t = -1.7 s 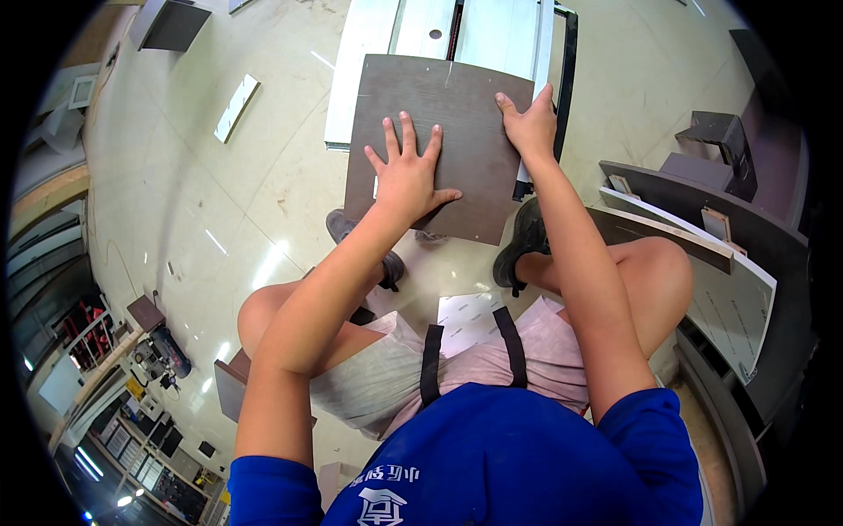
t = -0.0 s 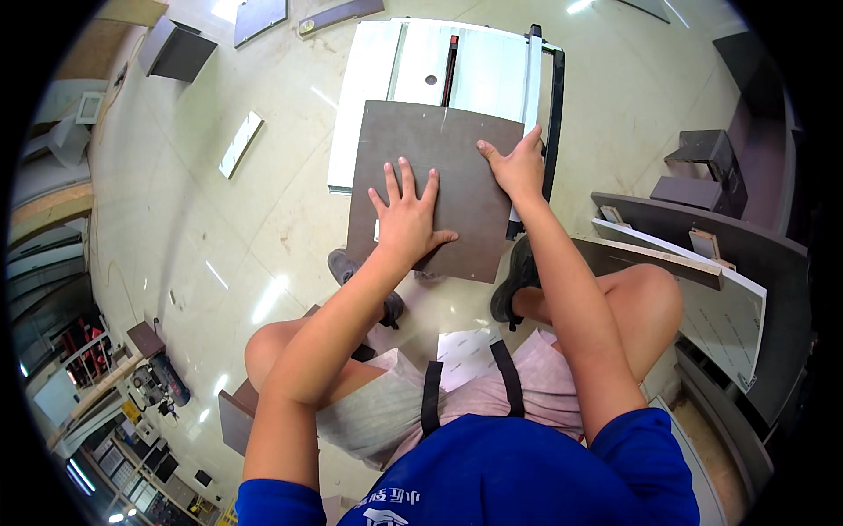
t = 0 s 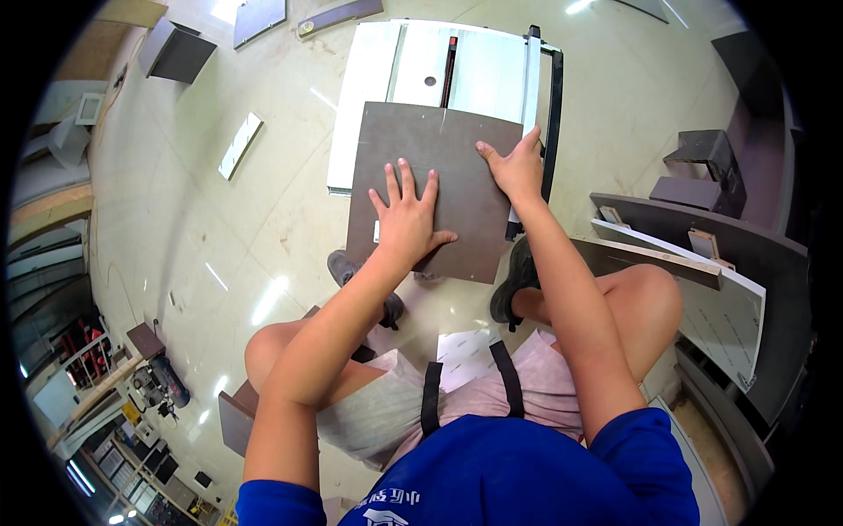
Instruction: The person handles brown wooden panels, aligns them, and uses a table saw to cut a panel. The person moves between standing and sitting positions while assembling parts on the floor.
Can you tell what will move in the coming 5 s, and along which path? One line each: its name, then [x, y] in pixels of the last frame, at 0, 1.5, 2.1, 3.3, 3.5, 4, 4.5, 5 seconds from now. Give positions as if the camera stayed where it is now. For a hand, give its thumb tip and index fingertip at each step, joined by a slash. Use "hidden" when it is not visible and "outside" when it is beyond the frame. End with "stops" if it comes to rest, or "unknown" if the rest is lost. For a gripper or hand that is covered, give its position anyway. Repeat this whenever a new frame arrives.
right hand: [480, 145]/[540, 129] [482, 144]/[542, 127] [482, 143]/[540, 128] [483, 144]/[541, 128] [483, 143]/[542, 127] [484, 145]/[543, 127] [534, 127]/[546, 128] [542, 147]/[531, 143]

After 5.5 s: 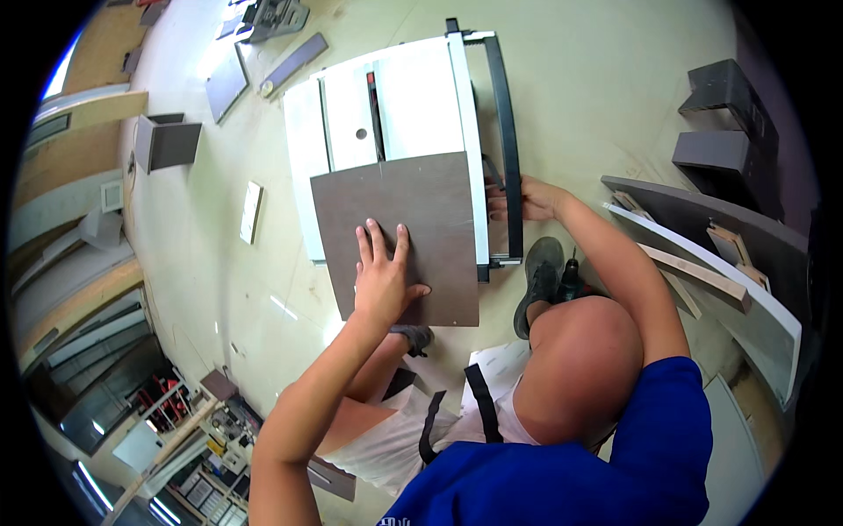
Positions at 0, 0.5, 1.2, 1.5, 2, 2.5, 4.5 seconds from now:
brown wooden panel with white label: [398, 238] [398, 240] [398, 242] [398, 243] [398, 240] [405, 244] [409, 222]
right hand: [503, 183]/[487, 181] [497, 178]/[469, 190] [476, 193]/[461, 191] [475, 191]/[462, 191] [483, 173]/[454, 196] [494, 175]/[480, 181] [437, 304]/[425, 281]

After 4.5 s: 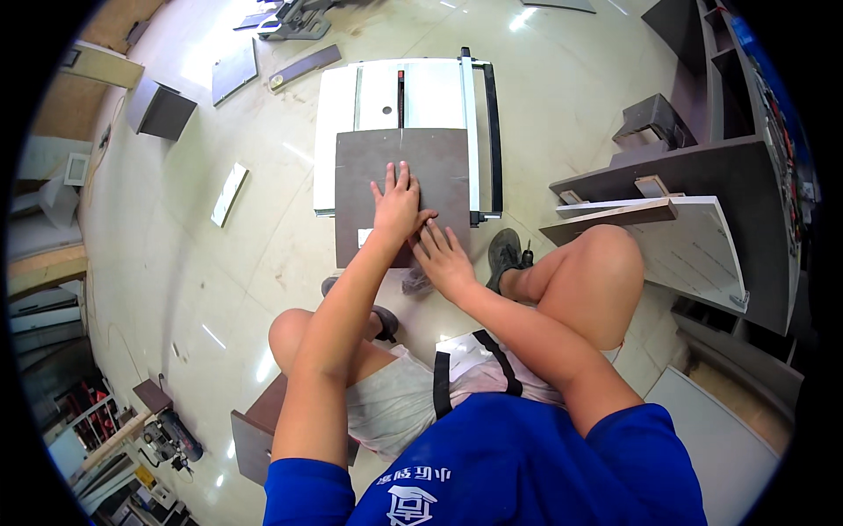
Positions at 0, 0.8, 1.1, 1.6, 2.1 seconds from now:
left hand: [433, 213]/[412, 177] [433, 213]/[412, 175] [433, 208]/[413, 175] [388, 204]/[376, 181] [320, 274]/[327, 272]
right hand: [428, 260]/[419, 237] [426, 262]/[417, 241] [420, 336]/[412, 321] [434, 356]/[426, 344] [478, 358]/[466, 338]

